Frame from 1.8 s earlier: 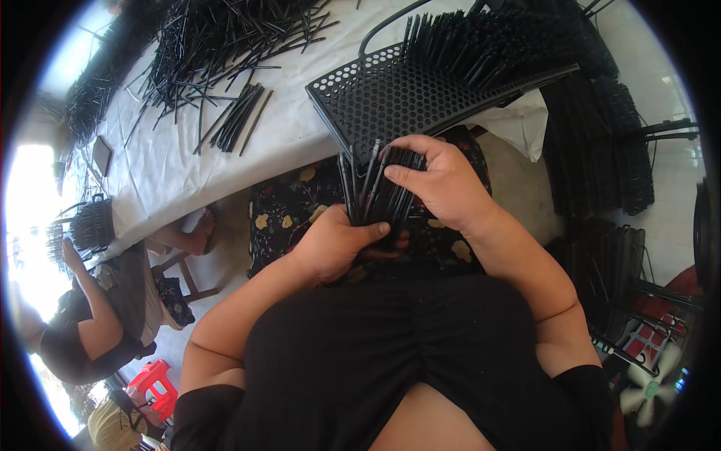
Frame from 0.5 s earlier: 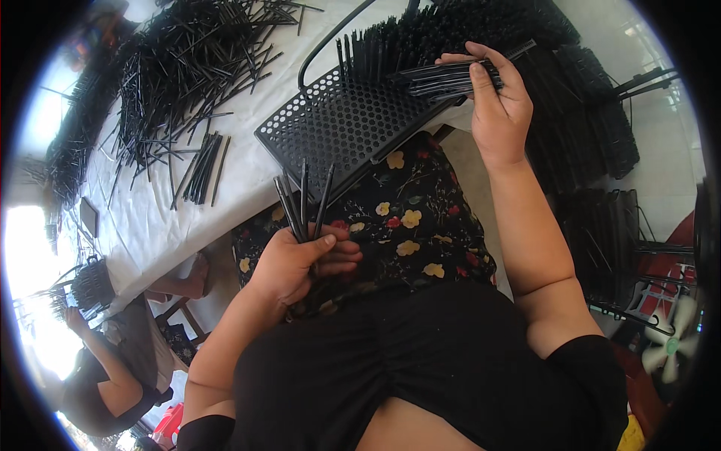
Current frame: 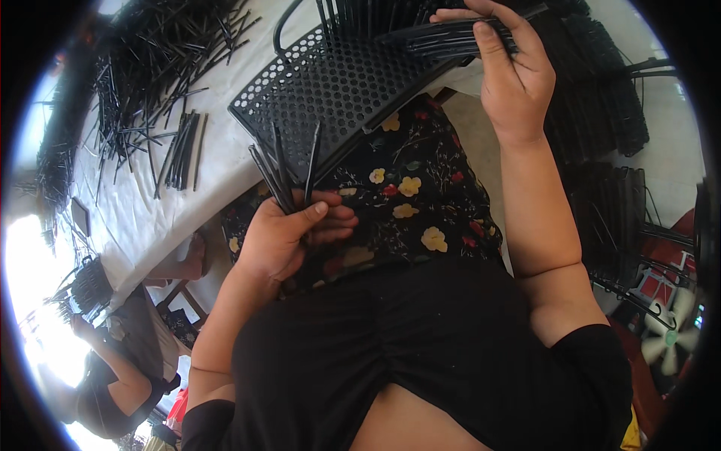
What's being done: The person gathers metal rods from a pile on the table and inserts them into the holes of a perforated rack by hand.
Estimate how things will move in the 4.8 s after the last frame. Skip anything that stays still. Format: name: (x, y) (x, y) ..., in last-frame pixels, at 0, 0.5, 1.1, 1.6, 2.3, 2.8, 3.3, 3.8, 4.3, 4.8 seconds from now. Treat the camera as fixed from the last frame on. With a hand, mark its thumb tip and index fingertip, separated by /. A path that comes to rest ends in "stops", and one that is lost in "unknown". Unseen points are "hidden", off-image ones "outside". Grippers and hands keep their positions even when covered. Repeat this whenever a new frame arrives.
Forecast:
bunch of black metal rods: (448, 41) (439, 44) (443, 41) (443, 41) (432, 47) (395, 24) hidden hidden hidden hidden
right hand: (481, 23)/outside (470, 26)/(452, 3) (469, 24)/(455, 5) (474, 25)/(460, 6) (454, 32)/(438, 18) (391, 10)/outside (391, 5)/outside (423, 14)/(410, 2) (413, 12)/outside (391, 13)/outside

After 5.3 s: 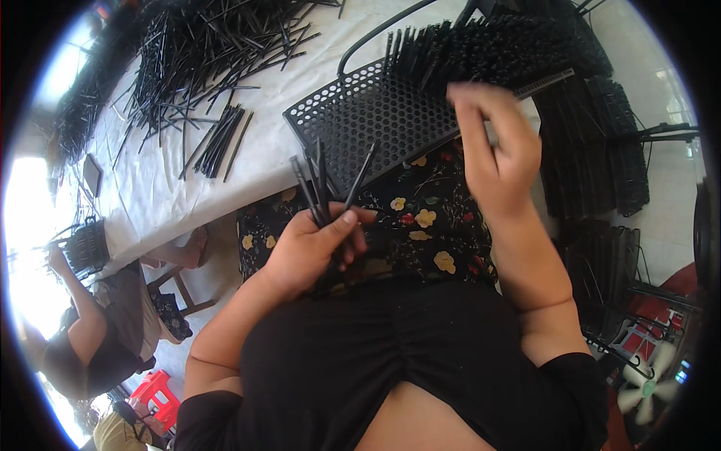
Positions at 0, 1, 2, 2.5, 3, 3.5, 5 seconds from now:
small bunch of black metal rods: (322, 196) (367, 209) (364, 209) (362, 210) (370, 213) (366, 218) (371, 221)
left hand: (353, 214)/(365, 226) (372, 222)/(385, 209) (366, 221)/(374, 213) (363, 226)/(370, 216) (368, 231)/(376, 222) (369, 233)/(372, 212) (335, 205)/(342, 198)
right hand: (452, 102)/(455, 97) (377, 185)/(372, 189) (376, 193)/(375, 189) (374, 194)/(374, 193) (367, 200)/(368, 199) (370, 206)/(365, 199) (395, 174)/(394, 163)

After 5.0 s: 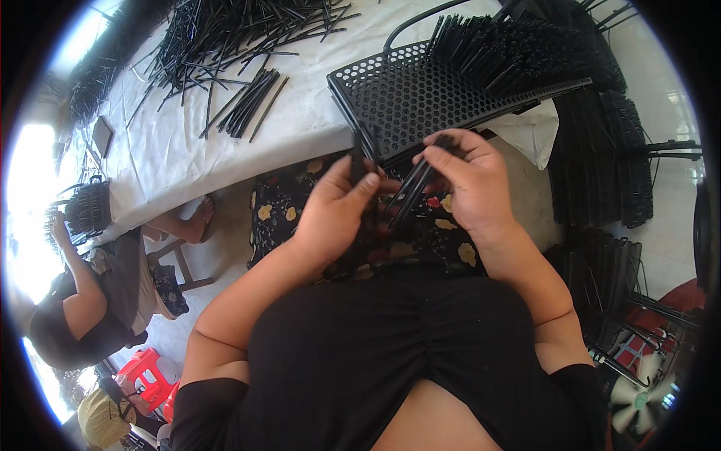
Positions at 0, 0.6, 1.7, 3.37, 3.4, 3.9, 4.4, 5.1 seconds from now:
small bunch of black metal rods: (406, 189) (391, 192) (399, 201) (470, 58) (470, 58) (462, 55) (462, 54) (452, 49)
left hand: (370, 171)/(377, 166) (385, 184)/(402, 191) (402, 218)/(417, 211) (373, 191)/(394, 157) stops
right hand: (435, 145)/(433, 135) (393, 178)/(388, 177) (392, 175)/(378, 147) (487, 52)/(482, 38) (487, 53)/(482, 38) (476, 48)/(470, 34) (478, 40)/(472, 27) (464, 30)/(461, 19)

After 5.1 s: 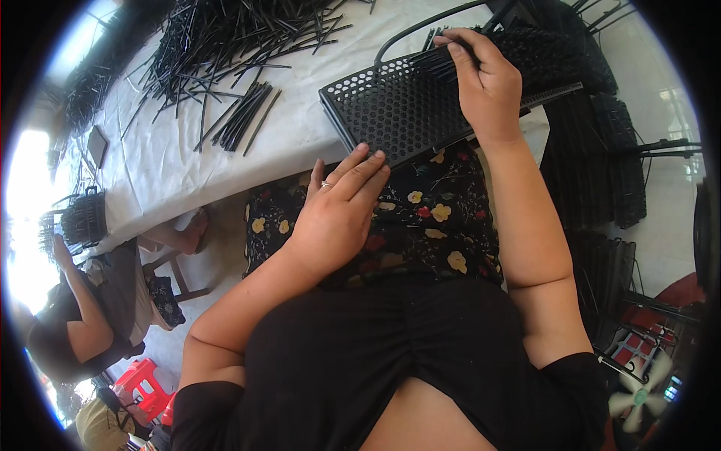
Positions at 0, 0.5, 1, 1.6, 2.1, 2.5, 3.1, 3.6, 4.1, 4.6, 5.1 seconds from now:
small bunch of black metal rods: (442, 61) (425, 50) (439, 56) hidden hidden hidden hidden hidden hidden hidden hidden
bundle of black metal rods: (243, 116) (243, 116) (243, 116) (243, 116) (243, 116) (243, 116) (243, 116) (243, 116) (243, 116) (267, 118) (388, 203)
left hand: (365, 202)/(385, 171) (366, 198)/(385, 173) (365, 199)/(386, 173) (371, 200)/(388, 173) (373, 202)/(389, 173) (372, 200)/(389, 172) (373, 201)/(389, 172) (371, 198)/(389, 172) (281, 124)/(264, 106) (254, 139)/(251, 135) (413, 241)/(411, 229)
right hand: (453, 42)/(450, 31) (430, 19)/(435, 1) (439, 21)/(447, 11) (466, 39)/(470, 35) (423, 39)/(437, 28) (425, 33)/(432, 23) (425, 9)/(433, 2) (446, 11)/(447, 3) (459, 75)/(457, 68) (439, 115)/(437, 110) (377, 181)/(357, 147)

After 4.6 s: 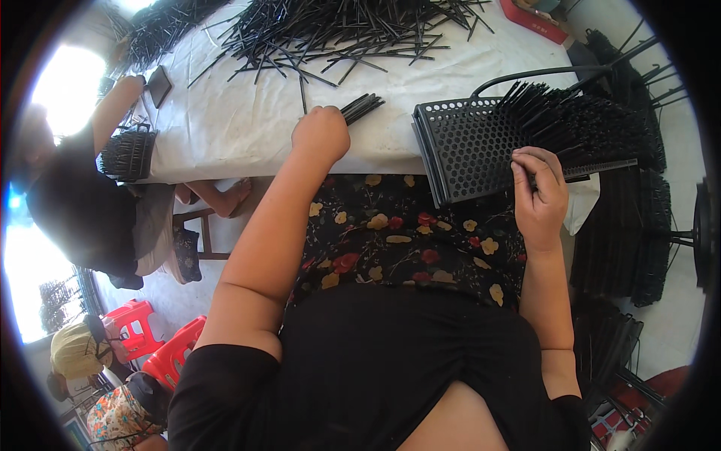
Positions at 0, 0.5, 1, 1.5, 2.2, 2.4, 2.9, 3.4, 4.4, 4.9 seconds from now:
bundle of black metal rods: (351, 112) (478, 238) (487, 225) (487, 229) (484, 226) (487, 227) (483, 226) (461, 223) (444, 221) (438, 216)
handful of black metal rods: hidden hidden hidden hidden hidden hidden hidden (469, 224) (476, 224) (501, 207)
left hand: (333, 127)/(329, 122) (466, 269)/(465, 258) (475, 249)/(479, 240) (467, 245)/(481, 228) (461, 236)/(473, 222) (459, 242)/(470, 226) (451, 237)/(465, 224) (441, 248)/(465, 231) (447, 248)/(450, 232) (441, 245)/(445, 235)
right hand: (518, 163)/(518, 159) (460, 211)/(451, 174) (506, 217)/(494, 208) (481, 214)/(475, 211) (472, 216)/(468, 208) (470, 217)/(466, 205) (477, 204)/(467, 198) (464, 213)/(456, 205) (482, 203)/(481, 178) (535, 180)/(528, 169)

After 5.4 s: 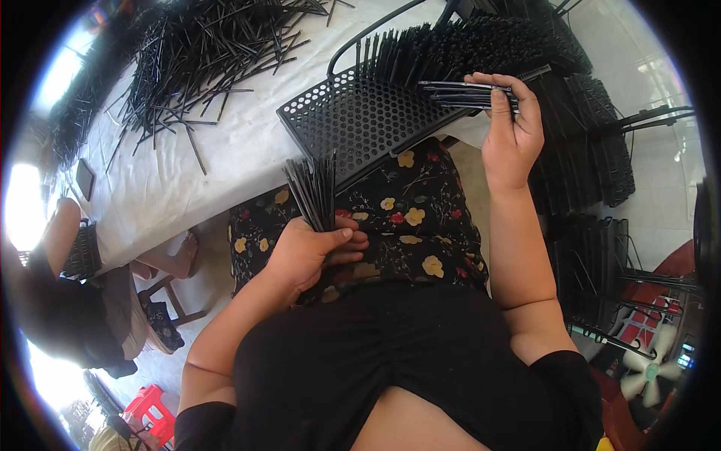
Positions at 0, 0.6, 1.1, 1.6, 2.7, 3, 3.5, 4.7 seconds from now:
handful of black metal rods: (467, 96) (463, 99) (456, 96) (448, 97) (452, 95) (455, 95) (445, 94) (417, 73)
right hand: (495, 90)/(490, 78) (491, 92)/(484, 79) (478, 89)/(470, 77) (470, 87)/(463, 77) (480, 86)/(474, 75) (484, 86)/(477, 74) (464, 78)/(456, 71) (421, 47)/(419, 33)

